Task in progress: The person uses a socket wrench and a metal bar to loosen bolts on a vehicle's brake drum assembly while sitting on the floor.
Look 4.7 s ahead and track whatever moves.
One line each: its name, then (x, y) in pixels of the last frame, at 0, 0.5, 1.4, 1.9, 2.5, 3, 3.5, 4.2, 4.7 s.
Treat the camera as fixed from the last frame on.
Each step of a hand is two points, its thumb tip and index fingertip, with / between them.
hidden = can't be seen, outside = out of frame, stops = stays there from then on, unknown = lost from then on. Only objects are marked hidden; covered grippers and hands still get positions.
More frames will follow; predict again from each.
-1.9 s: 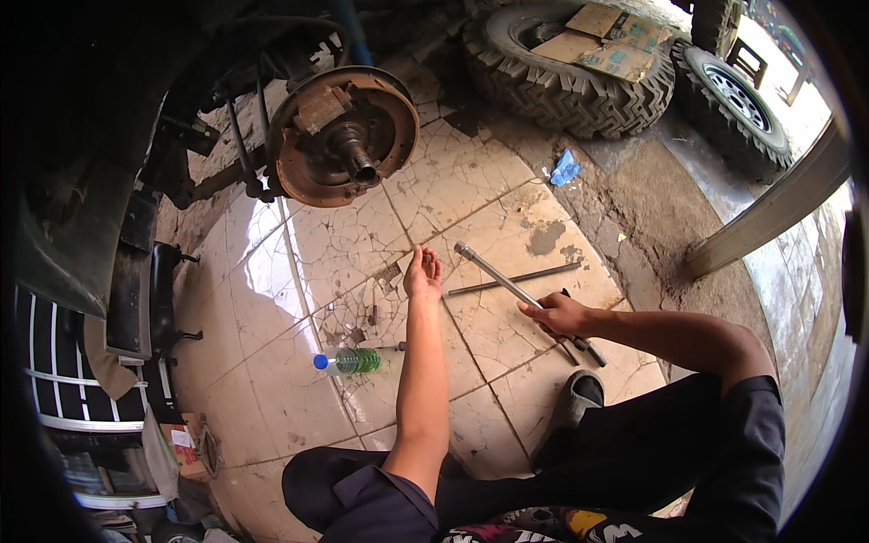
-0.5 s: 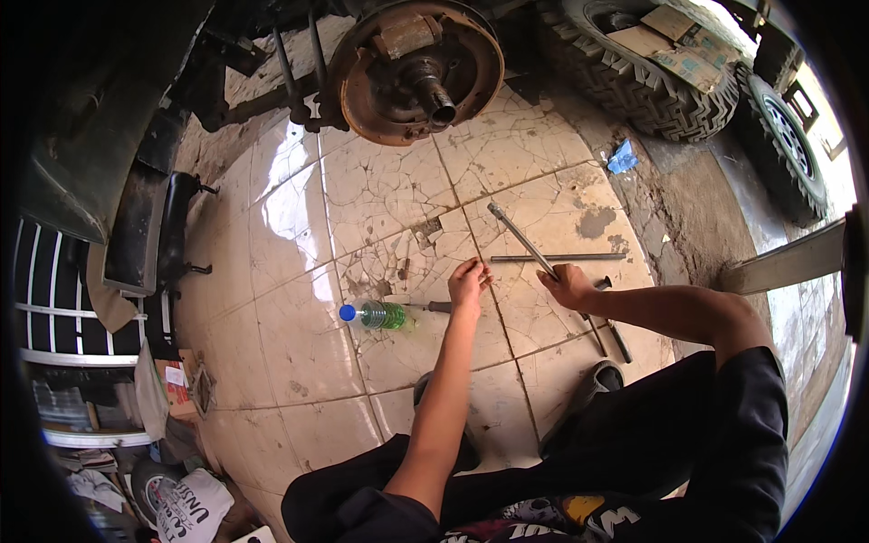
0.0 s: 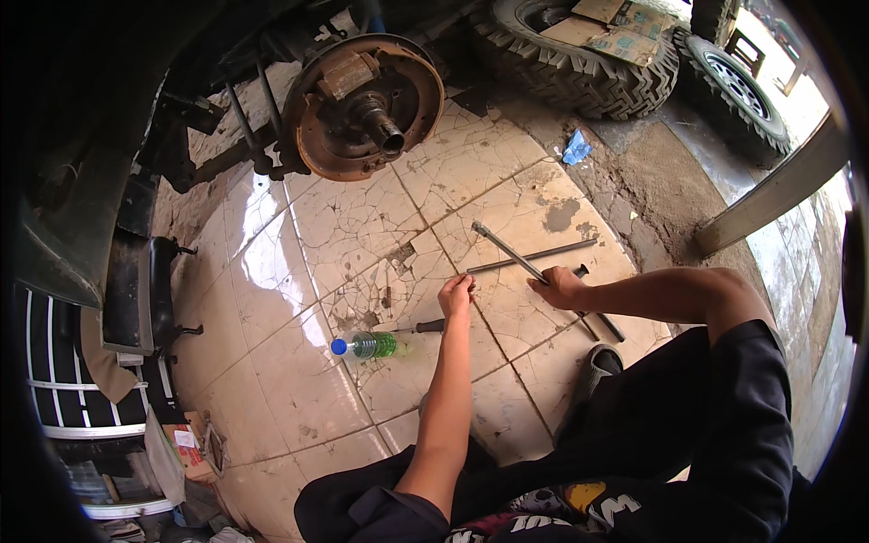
long steel socket wrench: (516, 258) (513, 261) (461, 223) (430, 183) (426, 181) (429, 184) (416, 186) (436, 187) (430, 190)
straight metal bar: (532, 255) (532, 255) (532, 255) (532, 255) (532, 255) (532, 255) (532, 255) (530, 256) (543, 226)
small dark bolt: (468, 280) hidden hidden (465, 304) stops
left hand: (469, 276)/(469, 275) (463, 288)/(461, 291) (424, 179)/(436, 176) (402, 151)/(406, 149) (392, 148)/(406, 144) (397, 143)/(414, 155) (387, 147)/(403, 152) (410, 160)/(432, 163) (405, 161)/(427, 165)
right hand: (530, 282)/(547, 292) (528, 285)/(545, 292) (483, 247)/(472, 257) (455, 198)/(440, 207) (443, 197)/(434, 209) (452, 201)/(459, 225) (419, 224)/(435, 250) (517, 264)/(519, 252) (510, 240)/(535, 236)

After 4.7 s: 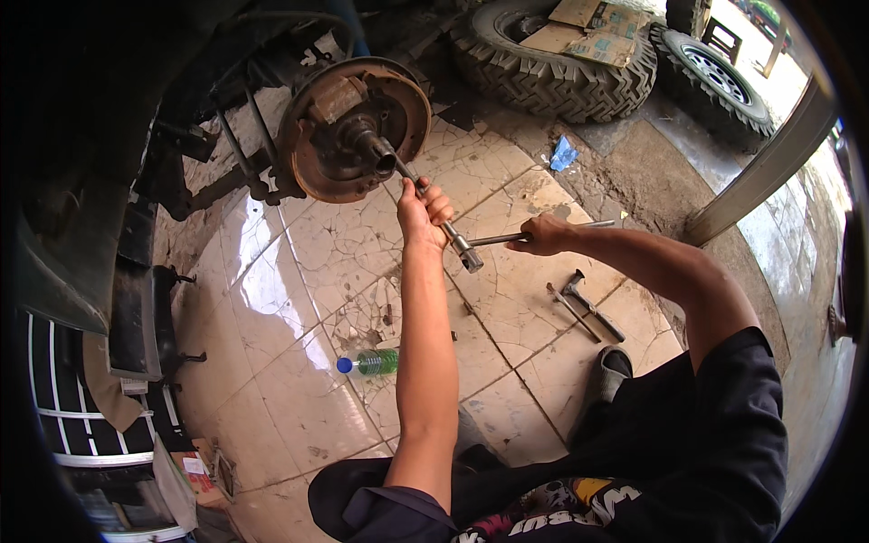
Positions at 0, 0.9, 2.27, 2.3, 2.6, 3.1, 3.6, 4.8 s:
straight metal bar: (540, 233) (539, 245) (533, 239) (533, 241) (536, 235) (527, 242) (499, 250) (515, 226)
right hand: (509, 249)/(533, 244) (505, 256)/(520, 257) (508, 244)/(527, 247) (507, 244)/(526, 249) (511, 242)/(532, 246) (502, 242)/(524, 252) (492, 264)/(493, 261) (471, 279)/(492, 247)

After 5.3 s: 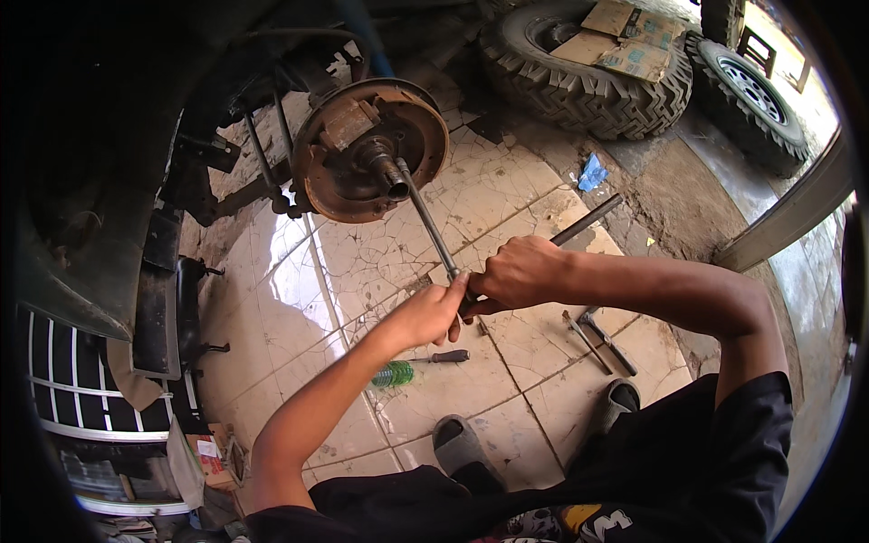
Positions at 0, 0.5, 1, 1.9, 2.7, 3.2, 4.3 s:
long steel socket wrench: (433, 233) (443, 222) (440, 223) (437, 215) (453, 221) (453, 217) (462, 224)
straight metal bar: (513, 267) (527, 266) (523, 256) (490, 245) (445, 315) (485, 302) (504, 293)
left hand: (466, 279)/(452, 328) (494, 273)/(470, 309) (488, 276)/(481, 306) (444, 227)/(486, 231) (442, 208)/(455, 216) (447, 196)/(462, 206) (430, 182)/(446, 192)
right hand: (477, 317)/(503, 287) (535, 265)/(556, 236) (535, 239)/(550, 240) (471, 283)/(472, 225) (494, 311)/(507, 306) (490, 246)/(485, 243) (485, 288)/(497, 294)

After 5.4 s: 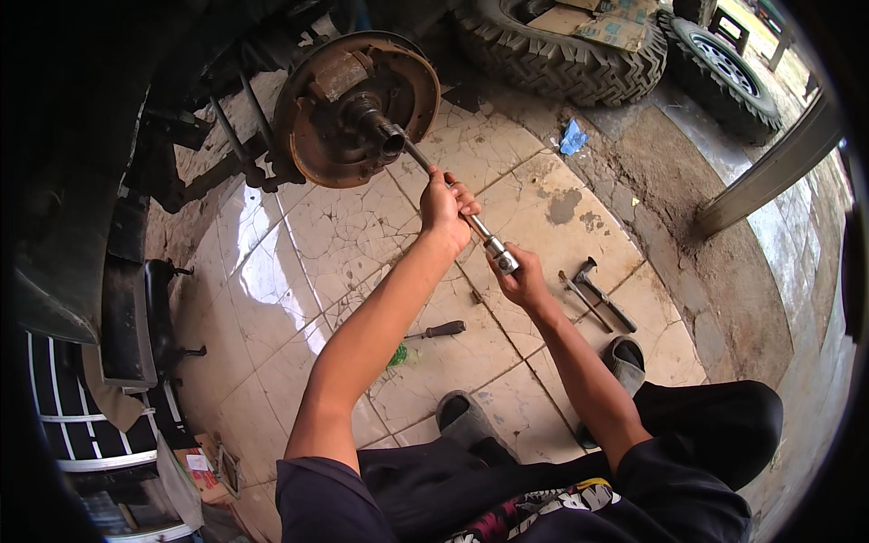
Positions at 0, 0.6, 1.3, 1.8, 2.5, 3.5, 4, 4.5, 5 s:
long steel socket wrench: (456, 201) (443, 210) (438, 181) (439, 184) (438, 176) (437, 181) (427, 183) (424, 175) (441, 168)
straight metal bar: (509, 276) (495, 281) (474, 284) (448, 292) (470, 279) (468, 287) (436, 297) (531, 222) (496, 263)
left hand: (430, 166)/(450, 179) (420, 179)/(436, 193) (426, 160)/(443, 172) (432, 161)/(440, 180) (424, 156)/(439, 171) (425, 169)/(440, 171) (420, 171)/(428, 176) (414, 152)/(434, 156) (426, 152)/(439, 154)
right hand: (495, 260)/(497, 264) (469, 271)/(479, 238) (484, 217)/(466, 210) (480, 223)/(471, 222) (471, 213)/(460, 205) (473, 220)/(457, 209) (463, 226)/(452, 224) (477, 236)/(461, 187) (480, 204)/(467, 189)

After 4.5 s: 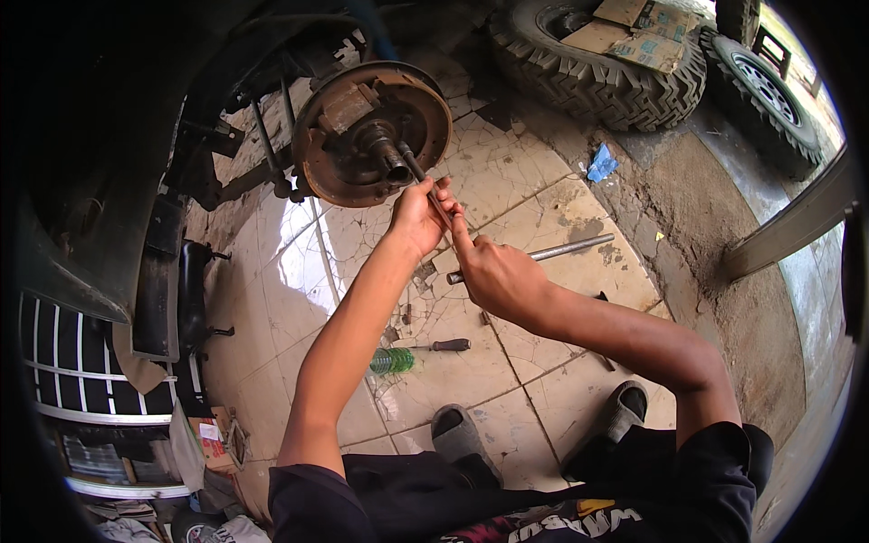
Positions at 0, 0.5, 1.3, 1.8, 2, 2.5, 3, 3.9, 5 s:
long steel socket wrench: (434, 201) (452, 195) (440, 211) (439, 200) (434, 199) (466, 206) (450, 205) (440, 201) (445, 208)
straight metal bar: (532, 258) (491, 295) (453, 305) (553, 236) (541, 255) (528, 294) (470, 312) (559, 212) (467, 308)
right hand: (477, 267)/(467, 217) (481, 237)/(473, 219) (469, 249)/(457, 243) (481, 262)/(467, 221) (467, 276)/(460, 223) (492, 250)/(493, 226) (484, 246)/(469, 232) (484, 261)/(463, 218) (464, 256)/(460, 227)

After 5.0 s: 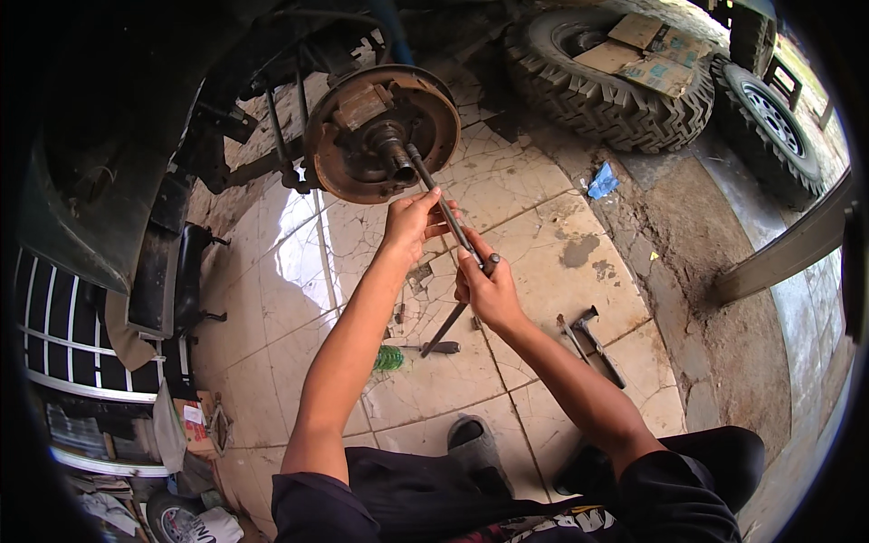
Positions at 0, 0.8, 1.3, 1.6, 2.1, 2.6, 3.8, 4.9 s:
long steel socket wrench: (445, 210) (465, 215) (460, 211) (452, 206) (443, 208) (469, 208) (458, 205) (470, 208)
straight metal bar: (459, 308) (482, 315) (479, 317) (465, 310) (478, 286) (509, 271) (456, 311) (503, 308)
left hand: (436, 188)/(445, 196) (451, 193)/(460, 204) (452, 193)/(457, 202) (445, 188)/(449, 197) (439, 192)/(446, 202) (460, 193)/(466, 200) (455, 191)/(457, 196) (459, 187)/(464, 196)
right hand: (460, 258)/(458, 230) (481, 252)/(476, 231) (482, 261)/(478, 235) (480, 249)/(470, 229) (461, 263)/(462, 225) (487, 263)/(489, 219) (497, 244)/(482, 229) (493, 255)/(489, 230)

